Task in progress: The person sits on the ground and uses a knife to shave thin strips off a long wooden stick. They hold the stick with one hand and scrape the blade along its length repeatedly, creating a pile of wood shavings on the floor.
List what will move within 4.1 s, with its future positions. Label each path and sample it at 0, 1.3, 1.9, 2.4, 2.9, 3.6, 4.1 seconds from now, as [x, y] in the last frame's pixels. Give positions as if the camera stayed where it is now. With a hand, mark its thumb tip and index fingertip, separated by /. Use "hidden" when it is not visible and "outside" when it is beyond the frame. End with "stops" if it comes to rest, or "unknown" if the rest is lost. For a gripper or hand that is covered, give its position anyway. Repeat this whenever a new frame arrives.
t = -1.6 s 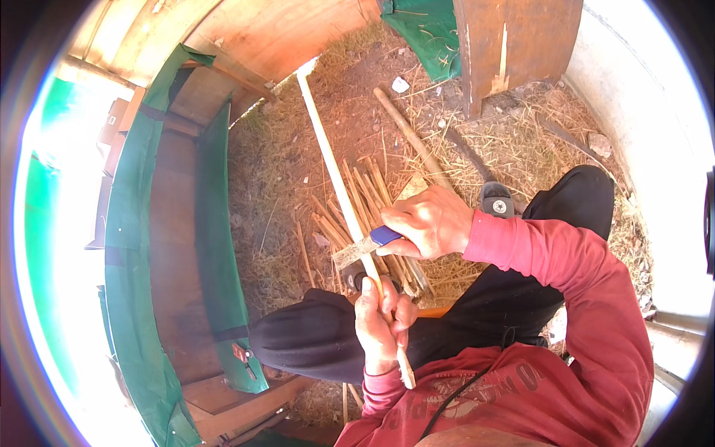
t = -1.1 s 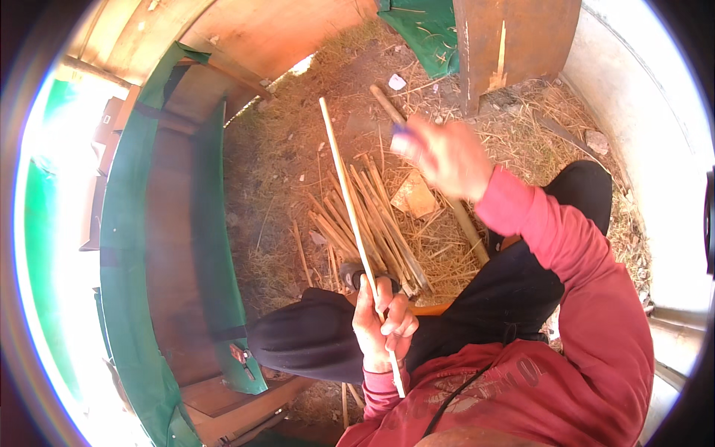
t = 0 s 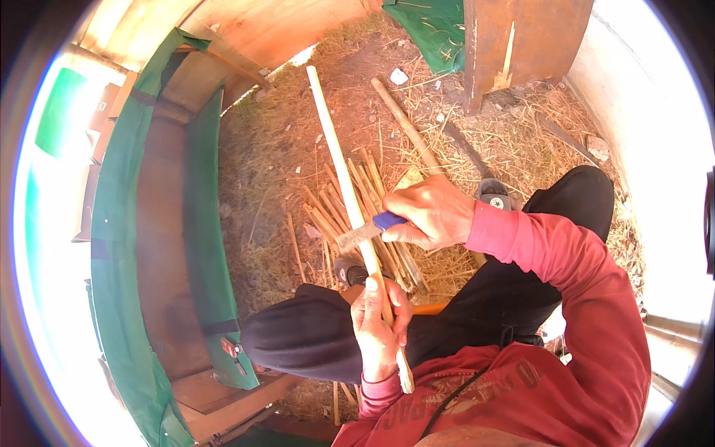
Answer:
long pale wooden stick: [357, 227] [362, 223] [389, 244] [333, 237] [424, 242] [374, 247] [311, 233]
blue-handled utility knife: [387, 221] [382, 204] [452, 67] [359, 199] [438, 39] [372, 81] [344, 177]
left hand: [362, 279]/[393, 299] [372, 283]/[400, 310] [392, 316]/[409, 350] [340, 292]/[372, 325] [388, 318]/[404, 351] [373, 332]/[388, 359] [331, 293]/[362, 284]
right hand: [384, 239]/[395, 212] [377, 221]/[397, 193] [446, 68]/[458, 81] [354, 220]/[371, 196] [429, 41]/[439, 54] [366, 92]/[390, 94] [338, 195]/[358, 179]

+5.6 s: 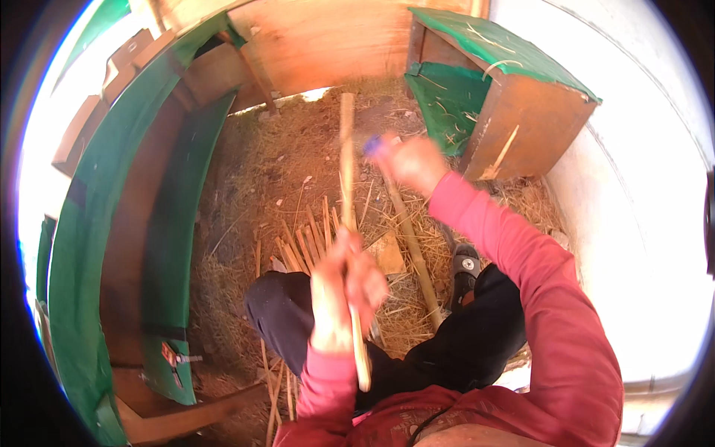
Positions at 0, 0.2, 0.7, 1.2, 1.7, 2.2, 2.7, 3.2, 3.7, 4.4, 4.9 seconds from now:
long pale wooden stick: [349, 229] [322, 283] [345, 186] [367, 233] [320, 234] [352, 224] [314, 281] [350, 213] [370, 238] [340, 205] [337, 217]
blue-handled utility knife: [373, 145] [484, 106] [377, 199] [414, 112] [375, 164] [363, 138] [438, 130] [366, 187] [419, 92] [367, 180] [350, 178]
left hand: [343, 239]/[356, 252] [324, 284]/[339, 296] [342, 232]/[363, 244] [368, 283]/[378, 307] [322, 269]/[340, 287] [350, 273]/[364, 296] [323, 320]/[340, 344] [337, 242]/[348, 276] [354, 269]/[366, 302] [331, 232]/[344, 271] [328, 226]/[337, 258]
right hand: [398, 146]/[410, 136] [475, 105]/[481, 112] [375, 212]/[387, 191] [420, 114]/[433, 117] [368, 174]/[379, 161] [369, 142]/[386, 132] [432, 132]/[445, 136] [366, 197]/[377, 182] [412, 113]/[423, 110] [366, 194]/[381, 175] [348, 191]/[363, 165]

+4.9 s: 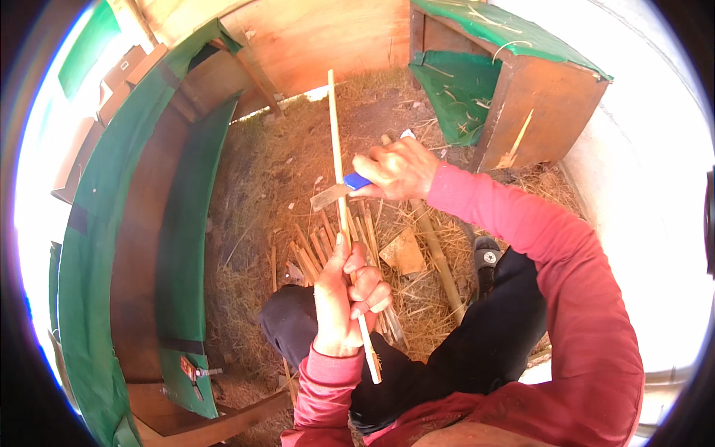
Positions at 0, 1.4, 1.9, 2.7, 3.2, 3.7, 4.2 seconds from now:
long pale wooden stick: [344, 226] [423, 278] [367, 267] [306, 257] [323, 292] [399, 287] [418, 306]
blue-handled utility knife: [356, 181] [470, 112] [423, 203] [433, 169] [425, 188] [429, 237] [394, 227]
left hand: [336, 237]/[348, 272] [421, 335]/[429, 364] [384, 316]/[405, 327] [373, 296]/[368, 308] [365, 309]/[380, 323] [419, 296]/[402, 272] outside
right hand: [356, 195]/[369, 165] [466, 106]/[478, 117] [432, 204]/[431, 195] [428, 183]/[434, 180] [412, 219]/[433, 223] [423, 271]/[422, 273] [405, 240]/[405, 237]

